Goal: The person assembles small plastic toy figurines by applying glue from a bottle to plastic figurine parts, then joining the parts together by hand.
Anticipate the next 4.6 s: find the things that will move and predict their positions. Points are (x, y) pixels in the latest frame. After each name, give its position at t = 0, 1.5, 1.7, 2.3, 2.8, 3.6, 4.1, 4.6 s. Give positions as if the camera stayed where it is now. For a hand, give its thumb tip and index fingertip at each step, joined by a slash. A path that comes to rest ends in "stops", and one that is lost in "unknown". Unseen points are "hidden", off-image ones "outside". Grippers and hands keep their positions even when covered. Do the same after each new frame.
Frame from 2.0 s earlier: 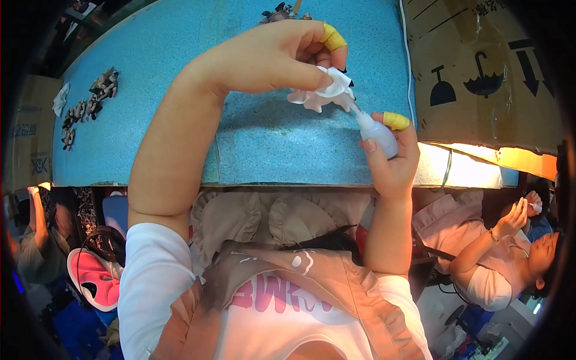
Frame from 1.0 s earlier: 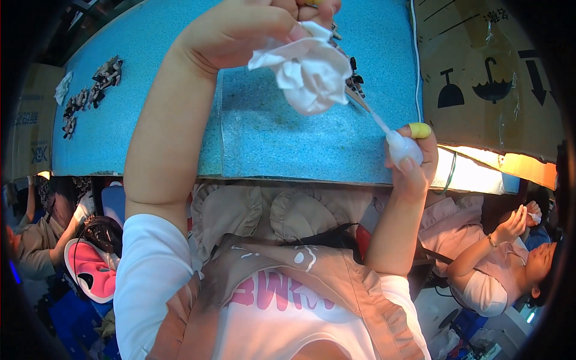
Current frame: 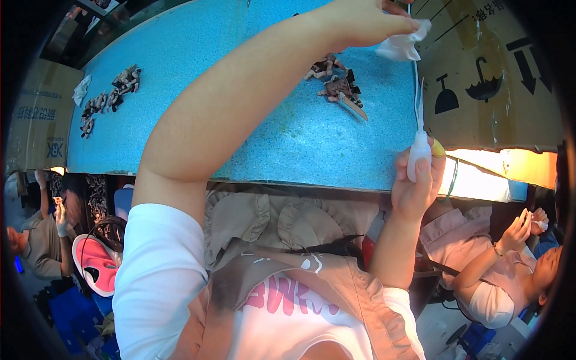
crumpled white tissue: (403, 41) (406, 58) stops
translucent glue bottle with long nozzle: (419, 157) (407, 241) (403, 238) (393, 235) (392, 236) (389, 232) (388, 228) (384, 224)
brown and beige toy figurine with sword: (341, 89) (347, 125) (353, 132) stops
left hand: (412, 28)/(406, 11) (361, 141)/(359, 106) (358, 143)/(362, 112) (355, 144)/(359, 111) (355, 143)/(359, 112) (355, 143)/(360, 112) (353, 140)/(361, 110) (352, 136)/(360, 107)
right hand: (423, 159)/(423, 135) (405, 266)/(429, 254) (397, 258)/(419, 252) (390, 262)/(403, 264) (390, 266)/(403, 264) (392, 266)/(397, 263) (387, 259)/(396, 258) (383, 256)/(394, 251)

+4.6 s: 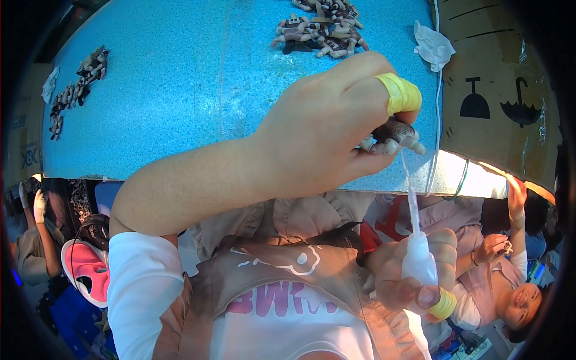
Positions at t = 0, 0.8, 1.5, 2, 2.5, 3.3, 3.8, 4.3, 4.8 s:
translucent glue bottle with long nozzle: (419, 264) (435, 259) (436, 256) (431, 250) (430, 251) (413, 96) (423, 102) stops
brown and beige toy figurine with sword: (392, 136) (385, 139) (377, 130) (379, 129) (380, 131) (348, 79) (357, 95) (362, 117) (393, 159)
left hand: (380, 138)/(404, 111) (379, 141)/(405, 122) (375, 142)/(398, 115) (378, 154)/(390, 114) (379, 155)/(391, 115) (350, 97)/(353, 64) (359, 106)/(365, 76) (365, 128)/(372, 94) (382, 176)/(396, 144)
right hand: (412, 293)/(422, 286) (412, 283)/(430, 279) (405, 271)/(424, 274) (406, 269)/(424, 270) (394, 274)/(419, 274) (395, 102)/(417, 86) (484, 135)/(488, 130) (494, 141)/(496, 134) (430, 185)/(454, 167)

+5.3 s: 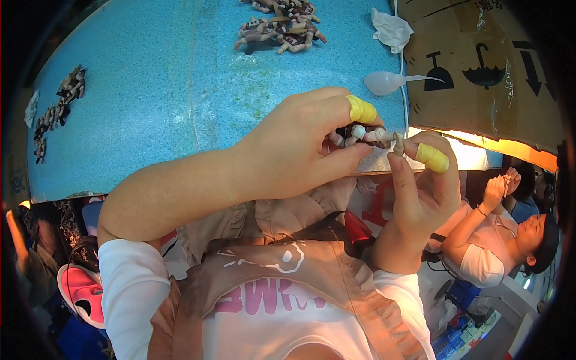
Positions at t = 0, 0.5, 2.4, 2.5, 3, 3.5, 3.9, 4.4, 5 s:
brown and beige toy figurine with sword: (362, 136) (368, 139) (381, 164) (377, 163) (383, 153) (363, 154) (364, 157) (374, 145) (171, 37)
small beige plastic figurine part: (399, 144) (389, 149) (386, 136) (382, 136) (401, 142) (361, 153) (363, 156) hidden hidden
left hand: (361, 153)/(376, 124) (359, 153)/(380, 128) (362, 195)/(378, 124) (362, 200)/(376, 122) (354, 197)/(391, 109) (367, 170)/(386, 98) (365, 173)/(387, 102) (374, 150)/(383, 85) (183, 46)/(177, 12)
right hand: (389, 154)/(409, 146) (373, 161)/(388, 158) (360, 199)/(396, 132) (362, 196)/(395, 129) (405, 186)/(410, 129) (361, 175)/(379, 151) (361, 172)/(380, 151) (390, 187)/(425, 129) (377, 102)/(384, 82)

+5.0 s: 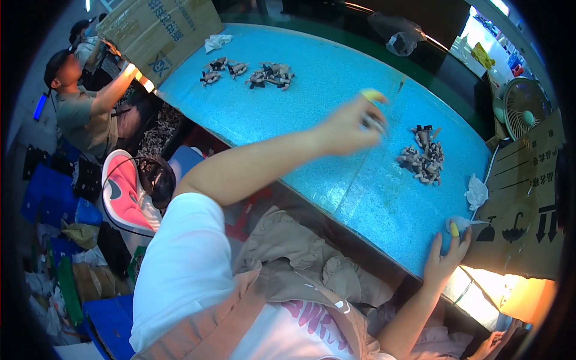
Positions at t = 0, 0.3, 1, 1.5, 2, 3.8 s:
translucent glue bottle with long nozzle: (460, 224) (460, 224) (458, 260) (448, 294) (435, 286) (436, 289)
brown and beige toy figurine with sword: (372, 121) (353, 108) (305, 78) stops
brown and beige toy figurine with sword: (409, 159) (409, 159) (434, 192) (424, 216) (423, 218) (426, 220)
left hand: (375, 134)/(382, 110) (341, 95)/(342, 69) (426, 215)/(436, 183) (416, 232)/(432, 215) (415, 233)/(432, 217) (414, 228)/(435, 219)
right hand: (444, 236)/(454, 224) (438, 233)/(454, 220) (452, 267)/(462, 249) (439, 315)/(463, 305) (428, 309)/(438, 307) (431, 309)/(437, 308)

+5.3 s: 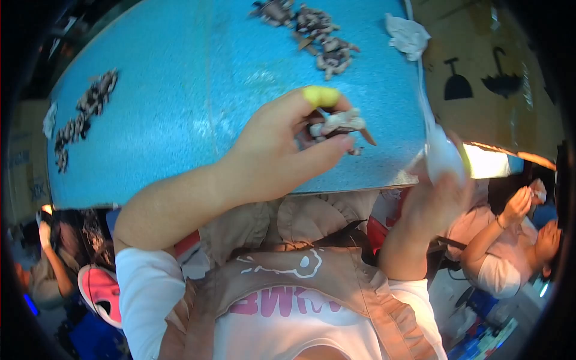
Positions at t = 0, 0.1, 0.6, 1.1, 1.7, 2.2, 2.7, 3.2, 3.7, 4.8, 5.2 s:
translucent glue bottle with long nozzle: (443, 157) (417, 126) (401, 108) stops
brown and beige toy figurine with sword: (336, 127) (326, 122) (315, 118) (316, 118) (347, 132) (348, 146) (348, 148) (350, 154) (359, 160) (359, 172) (355, 170)
small beige plastic figurine part: hidden hidden hidden hidden (439, 175) (380, 150) (377, 154) (377, 160) hidden hidden hidden
left hand: (342, 151)/(350, 114) (337, 149)/(345, 111) (313, 132)/(321, 103) (315, 126)/(324, 100) (351, 150)/(359, 112) (348, 167)/(355, 136) (347, 166)/(360, 136) (347, 171)/(365, 140) (349, 179)/(367, 146) (338, 181)/(364, 154) (334, 177)/(360, 151)
right hand: (441, 171)/(443, 146) (410, 137)/(415, 118) (442, 147)/(455, 145) (471, 88)/(473, 83) (435, 188)/(445, 167) (377, 164)/(389, 152) (372, 166)/(393, 157) (373, 171)/(391, 167) (377, 178)/(390, 171) (375, 174)/(387, 164) (364, 179)/(373, 166)

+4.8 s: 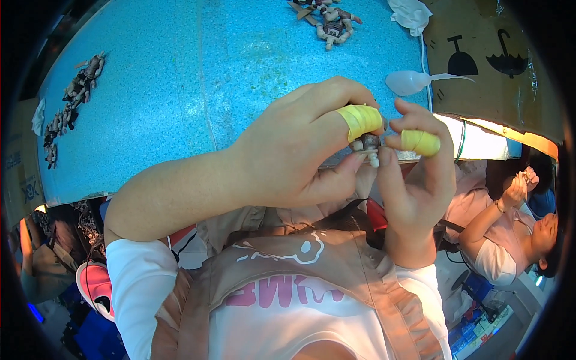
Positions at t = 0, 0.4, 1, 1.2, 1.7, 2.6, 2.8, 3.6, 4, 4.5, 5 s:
brown and beige toy figurine with sword: (368, 144) (363, 142) (368, 120) (375, 135) (375, 148) (374, 158) (372, 154) (373, 157) (379, 140) (365, 137) (362, 139)
small beige plastic figurine part: hidden hidden (378, 108) (379, 101) (384, 119) (381, 128) (379, 124) (380, 126) (397, 123) (363, 137) (357, 141)
left hand: (345, 154)/(374, 124) (340, 150)/(369, 121) (358, 116)/(369, 97) (369, 150)/(376, 99) (359, 183)/(377, 106) (350, 202)/(374, 113) (355, 200)/(374, 111) (353, 200)/(375, 109) (344, 185)/(384, 97) (365, 158)/(379, 80) (358, 165)/(383, 86)
right hand: (383, 147)/(397, 136) (373, 153)/(382, 138) (372, 152)/(399, 113) (352, 167)/(393, 101) (356, 187)/(397, 109) (353, 201)/(393, 121) (357, 198)/(387, 115) (355, 202)/(387, 120) (375, 184)/(401, 106) (360, 156)/(380, 122) (360, 157)/(375, 126)

